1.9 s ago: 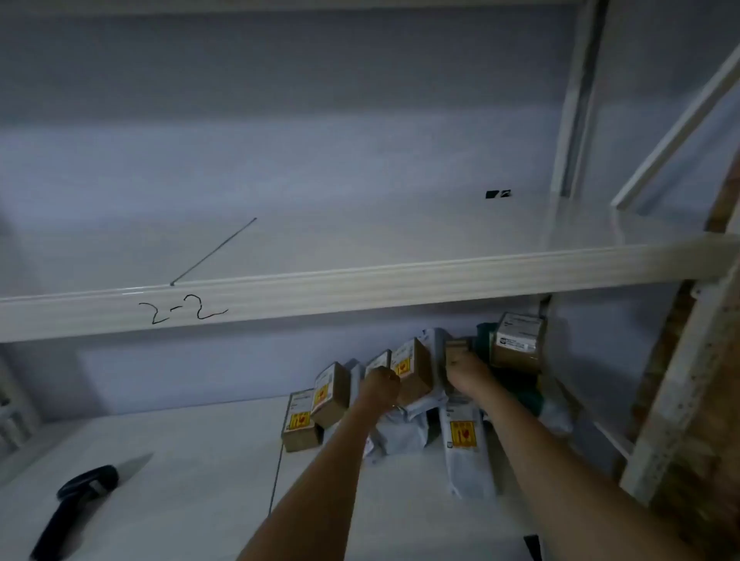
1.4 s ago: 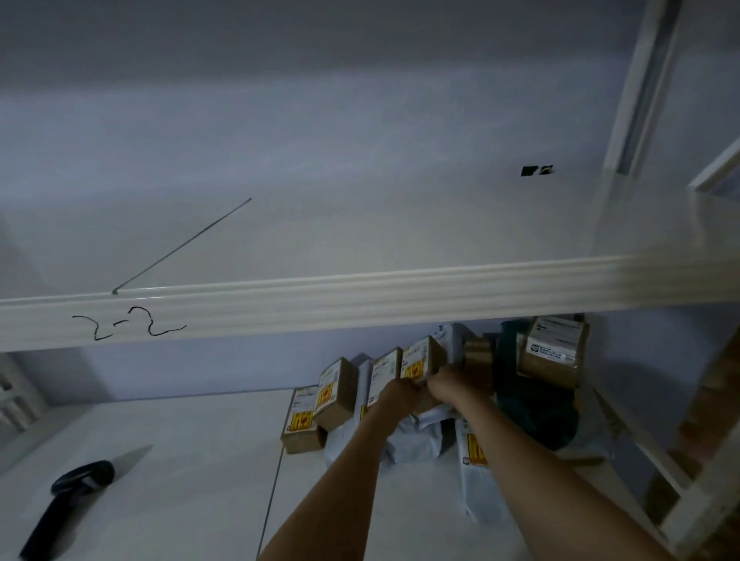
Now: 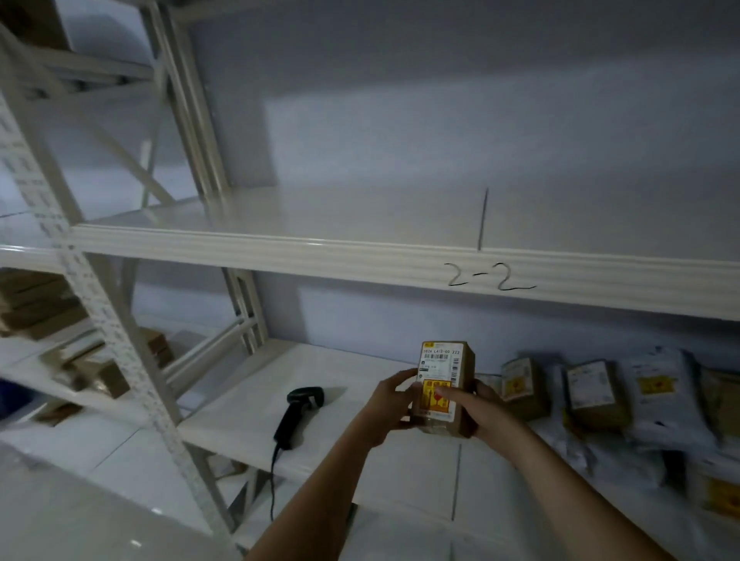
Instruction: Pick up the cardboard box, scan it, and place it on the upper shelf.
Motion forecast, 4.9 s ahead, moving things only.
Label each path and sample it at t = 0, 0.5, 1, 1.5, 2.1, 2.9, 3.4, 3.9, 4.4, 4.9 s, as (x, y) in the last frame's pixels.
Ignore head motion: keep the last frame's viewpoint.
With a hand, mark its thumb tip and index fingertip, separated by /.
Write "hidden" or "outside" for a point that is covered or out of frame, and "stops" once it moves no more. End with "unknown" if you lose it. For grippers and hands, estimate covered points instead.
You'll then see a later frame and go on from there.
small cardboard box with yellow sticker: (444, 387) (347, 391) (346, 373) (338, 366) (306, 369) (310, 401) (308, 401) (308, 405) (317, 408) (326, 421)
black handheld barcode scanner: (295, 414) (295, 414) (291, 414) (286, 398) (248, 369) (245, 389) (248, 391) (246, 393) (247, 406) (278, 410)
left hand: (421, 382)/(426, 369) (303, 401)/(309, 398) (297, 404)/(282, 407) (294, 393)/(290, 399) (262, 364)/(261, 367) (259, 387)/(257, 392) (260, 389)/(260, 394) (257, 389)/(257, 395) (255, 416)/(254, 409) (275, 415)/(277, 414)
right hand: (433, 391)/(439, 377) (335, 398)/(352, 384) (332, 370)/(340, 375) (329, 360)/(335, 367) (301, 363)/(308, 361) (300, 401)/(323, 390) (300, 402)/(322, 388) (298, 405)/(322, 390) (309, 404)/(330, 402) (328, 412)/(335, 417)

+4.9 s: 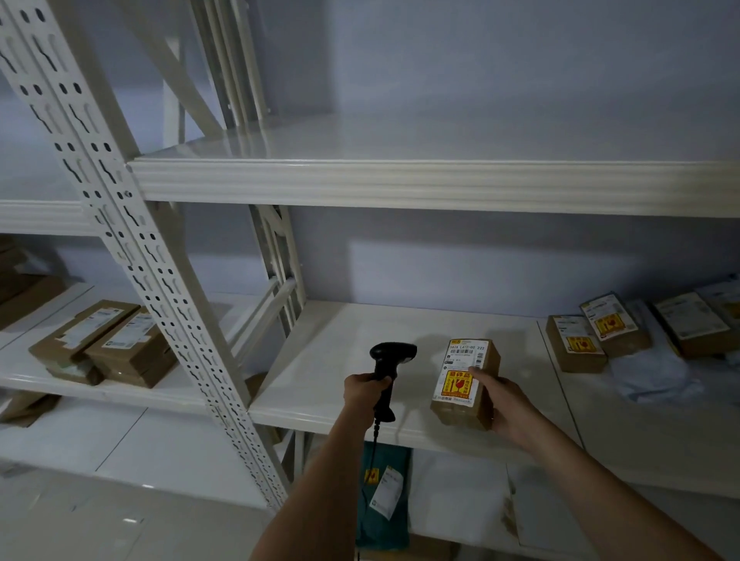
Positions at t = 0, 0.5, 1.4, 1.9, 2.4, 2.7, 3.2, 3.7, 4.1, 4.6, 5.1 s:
small cardboard box with yellow sticker: (465, 382) (472, 382) (458, 342) (424, 308) (336, 312) (320, 303) (324, 200) (303, 117) (287, 94) (292, 130) (295, 123)
black handheld barcode scanner: (387, 376) (400, 385) stops
left hand: (389, 381)/(384, 380) (402, 385)/(394, 389) (470, 335)/(460, 329) (445, 303)/(438, 293) (293, 329)/(304, 300) (250, 334)/(262, 287) (264, 207)/(269, 165) (230, 89)/(231, 42) (222, 57)/(235, 50) (228, 103)/(237, 98) (247, 108)/(242, 119)
right hand: (467, 372)/(464, 376) (470, 377)/(480, 374) (480, 325)/(480, 324) (447, 301)/(432, 289) (290, 338)/(302, 300) (256, 340)/(272, 284) (275, 216)/(283, 159) (245, 102)/(261, 56) (222, 56)/(242, 38) (233, 111)/(275, 72) (249, 109)/(274, 106)

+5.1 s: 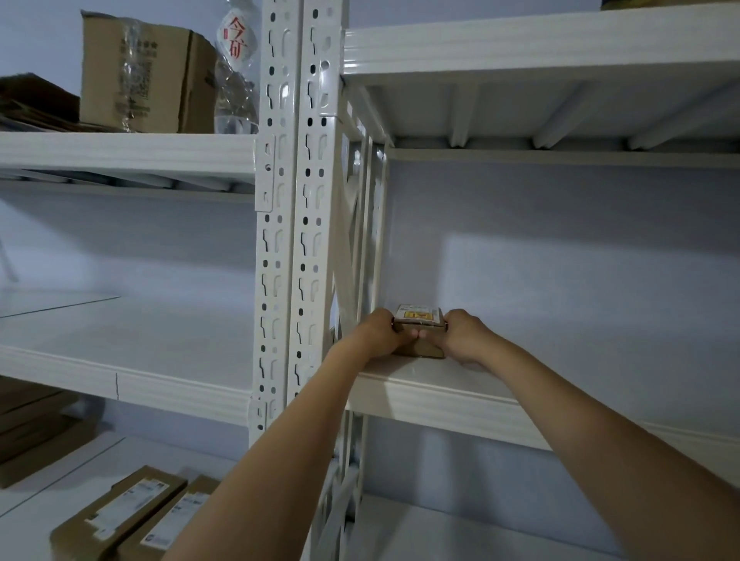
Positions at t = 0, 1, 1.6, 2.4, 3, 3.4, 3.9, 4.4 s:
small cardboard box with yellow sticker: (420, 329) (395, 306) stops
left hand: (420, 332)/(402, 333) (384, 311)/(375, 301) (389, 312)/(371, 301) (614, 337)/(603, 329) outside outside outside outside
right hand: (419, 330)/(430, 326) (404, 309)/(411, 303) (396, 312)/(404, 300) (624, 340)/(616, 337) outside outside outside outside

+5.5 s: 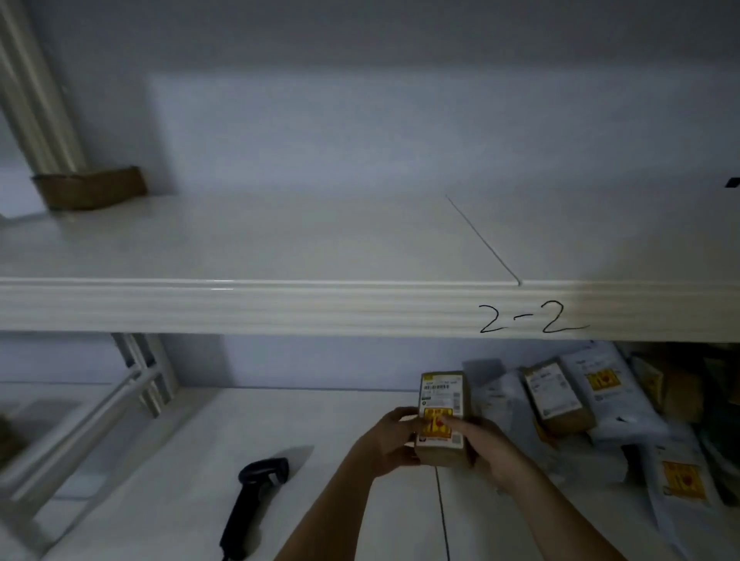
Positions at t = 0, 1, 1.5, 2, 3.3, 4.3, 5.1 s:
small cardboard box with yellow sticker: (443, 418) (327, 463) (336, 473) (336, 468) (344, 452) (331, 460) (340, 475)
black handheld barcode scanner: (251, 502) (253, 502) (269, 503) (246, 506) (265, 451) (249, 466) (256, 493)
left hand: (432, 426)/(427, 414) (224, 505)/(219, 511) (251, 509)/(237, 506) (235, 508)/(238, 506) (273, 453)/(272, 459) (254, 467)/(256, 470) (258, 495)/(247, 505)
right hand: (436, 419)/(437, 415) (288, 470)/(307, 466) (301, 468)/(315, 472) (306, 475)/(318, 469) (311, 479)/(335, 448) (294, 489)/(317, 459) (322, 473)/(324, 481)

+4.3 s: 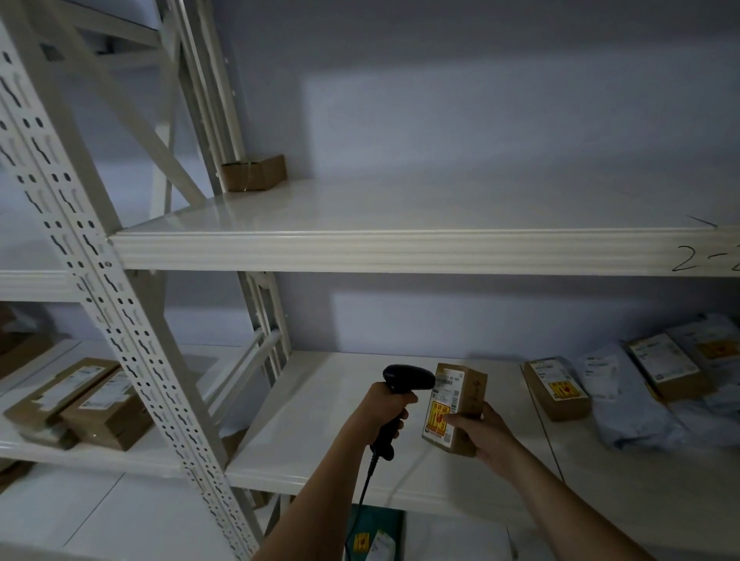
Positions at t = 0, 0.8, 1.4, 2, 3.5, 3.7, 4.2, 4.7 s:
small cardboard box with yellow sticker: (453, 408) (461, 427) (442, 418) (390, 384) (330, 193) (327, 202) (328, 195) (321, 186)
black handheld barcode scanner: (395, 404) (388, 430) (386, 437) (384, 431) stops
left hand: (412, 399)/(411, 403) (397, 431)/(390, 437) (372, 434)/(373, 435) (362, 411)/(350, 383) (226, 182)/(230, 159) (239, 191)/(242, 174) (251, 182)/(255, 183) (254, 184)/(268, 163)
right hand: (442, 421)/(453, 402) (458, 413)/(456, 421) (439, 401)/(447, 398) (368, 389)/(372, 378) (225, 195)/(248, 155) (238, 202)/(261, 169) (265, 191)/(285, 173) (281, 187)/(298, 167)

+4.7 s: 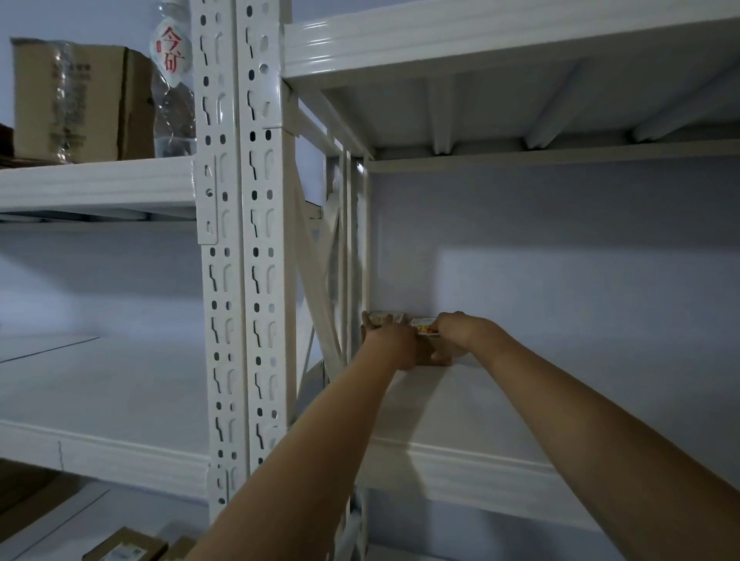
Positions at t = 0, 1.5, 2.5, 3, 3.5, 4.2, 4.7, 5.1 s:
left hand: (404, 354)/(412, 329) (428, 341)/(414, 305) outside outside outside outside outside outside
right hand: (430, 358)/(442, 336) (430, 338)/(460, 316) outside outside outside outside outside outside

